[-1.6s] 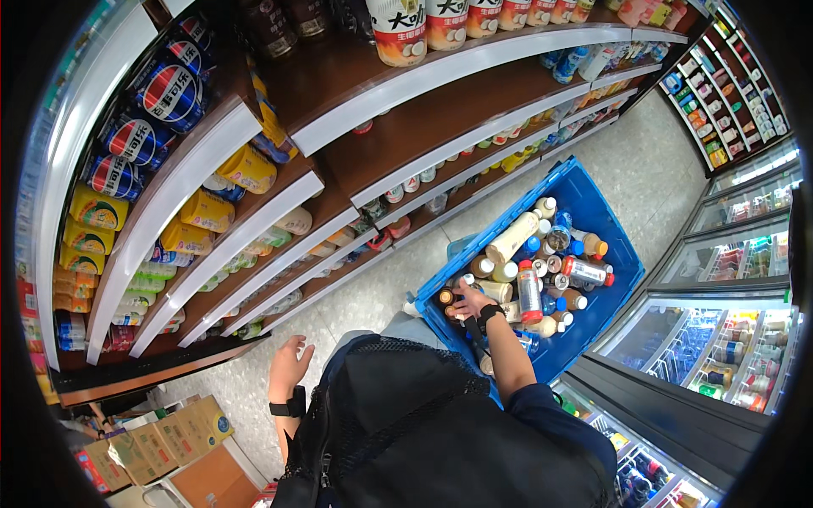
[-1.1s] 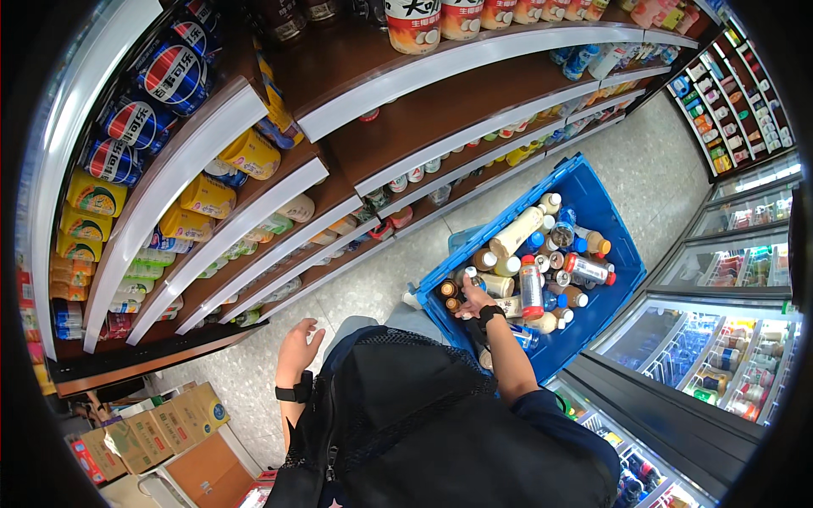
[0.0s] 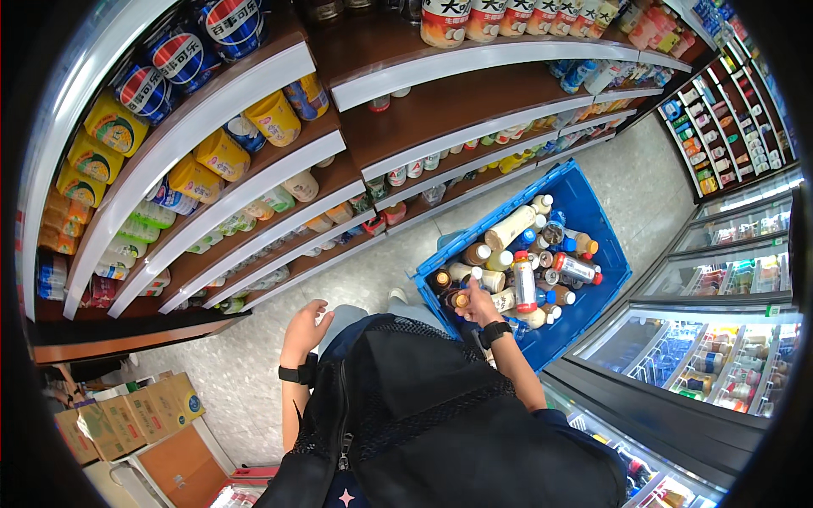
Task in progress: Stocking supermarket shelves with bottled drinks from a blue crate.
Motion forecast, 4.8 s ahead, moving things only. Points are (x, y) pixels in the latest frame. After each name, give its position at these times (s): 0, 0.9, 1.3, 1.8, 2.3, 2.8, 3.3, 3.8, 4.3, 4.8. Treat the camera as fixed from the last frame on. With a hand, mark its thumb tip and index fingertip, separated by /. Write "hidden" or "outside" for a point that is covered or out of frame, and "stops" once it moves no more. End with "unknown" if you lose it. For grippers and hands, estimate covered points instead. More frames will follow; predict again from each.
dark brown drink bottle with orange cap: (457, 301) (378, 323) (266, 298) (272, 294) (266, 279) (262, 263) (241, 287) (243, 296) (256, 253) (258, 247)
dark brown drink bottle with orange cap: (440, 281) (440, 281) (440, 281) (446, 286) (457, 260) (443, 58) outside outside outside (317, 3)
left hand: (333, 310)/(325, 301) (392, 350)/(374, 296) (283, 289)/(257, 273) (291, 289)/(265, 268) (284, 277)/(263, 256) (280, 266)/(259, 241) (253, 282)/(233, 268) (256, 288)/(236, 280) (273, 251)/(250, 238) (275, 245)/(252, 231)
right hand: (474, 271)/(459, 290) (431, 296)/(407, 292) (482, 263)/(482, 266) (434, 275)/(448, 272) (471, 241)/(472, 239) outside outside outside outside (300, 8)/outside

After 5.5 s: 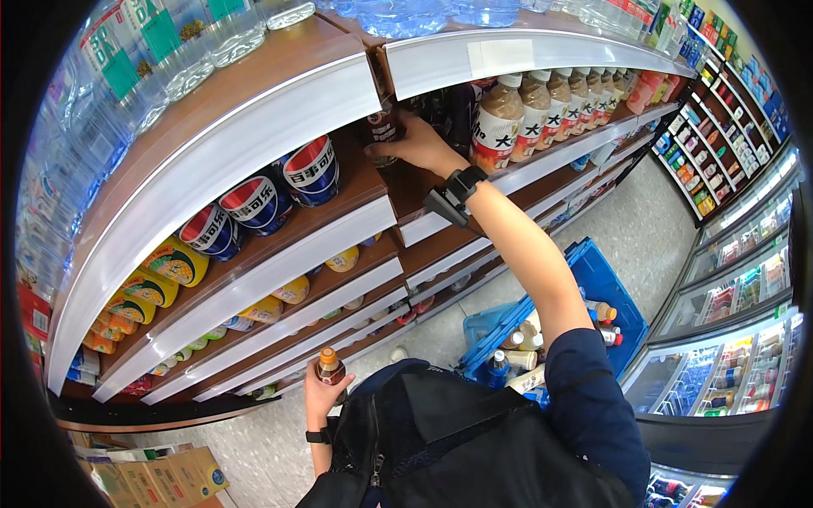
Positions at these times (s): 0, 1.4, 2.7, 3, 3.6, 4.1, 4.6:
dark brown drink bottle with orange cap: (330, 371) (333, 385) (460, 258) (463, 225) (417, 142) (417, 129) (421, 115)
dark brown drink bottle with orange cap: (382, 132) (375, 99) (373, 143) stops
left hand: (353, 374)/(324, 358) (359, 392)/(329, 372) (493, 287)/(456, 221) (442, 317)/(409, 233) (363, 325)/(357, 297) (373, 245)/(362, 225) (420, 192)/(384, 163)
right hand: (370, 148)/(379, 118) (370, 146)/(394, 108) (439, 317)/(478, 258) (430, 253)/(456, 216) (404, 130)/(431, 115) (407, 123)/(428, 97) (409, 130)/(428, 104)

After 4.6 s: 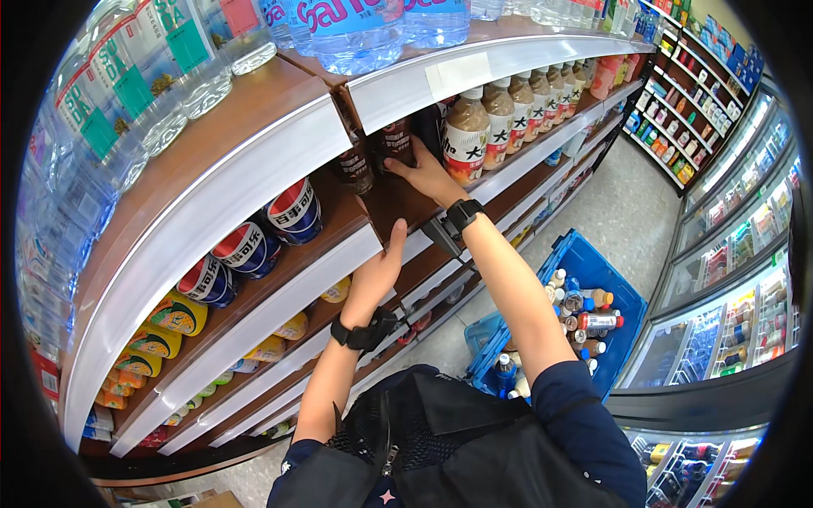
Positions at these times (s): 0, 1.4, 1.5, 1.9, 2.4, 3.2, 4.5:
dark brown drink bottle with orange cap: (395, 142) (396, 163) (397, 160) hidden hidden hidden hidden
left hand: (405, 220)/(366, 196) (411, 228)/(397, 211) (413, 228)/(400, 208) (405, 228)/(393, 205) (405, 214)/(396, 191) (502, 309)/(500, 295) (557, 417)/(545, 405)
right hand: (385, 159)/(401, 130) (375, 165)/(395, 143) (379, 163)/(402, 140) (411, 211)/(417, 196) (445, 328)/(445, 327) (571, 416)/(567, 416) (625, 421)/(622, 423)

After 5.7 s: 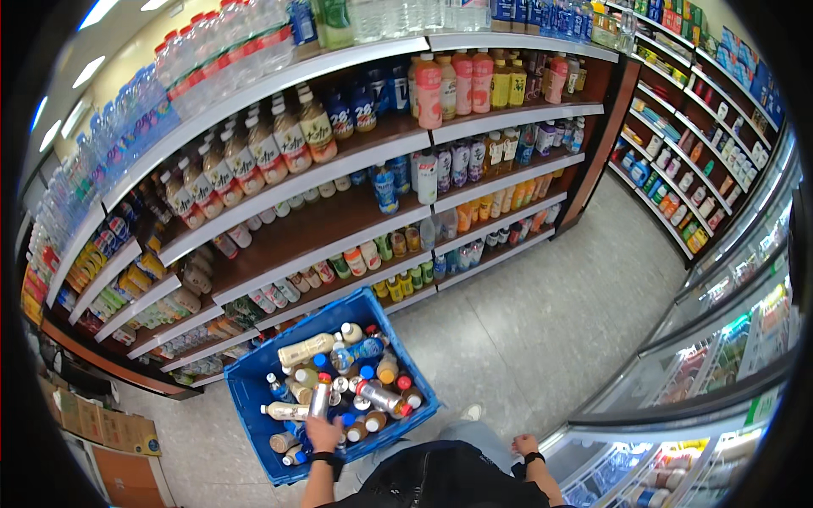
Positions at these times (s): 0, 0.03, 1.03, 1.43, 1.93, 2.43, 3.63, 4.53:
left hand: (342, 419)/(323, 409) (368, 413)/(351, 403) (436, 371)/(398, 367) (435, 332)/(409, 346) (484, 299)/(462, 310) (517, 325)/(500, 345) (402, 388)/(387, 408) (408, 385)/(397, 406)
right hand: (512, 433)/(510, 437) (522, 424)/(518, 429) (569, 337)/(574, 338) (513, 271)/(515, 275) (509, 263)/(508, 266) (511, 250)/(513, 253) (436, 133)/(435, 137) (430, 173)/(435, 181)

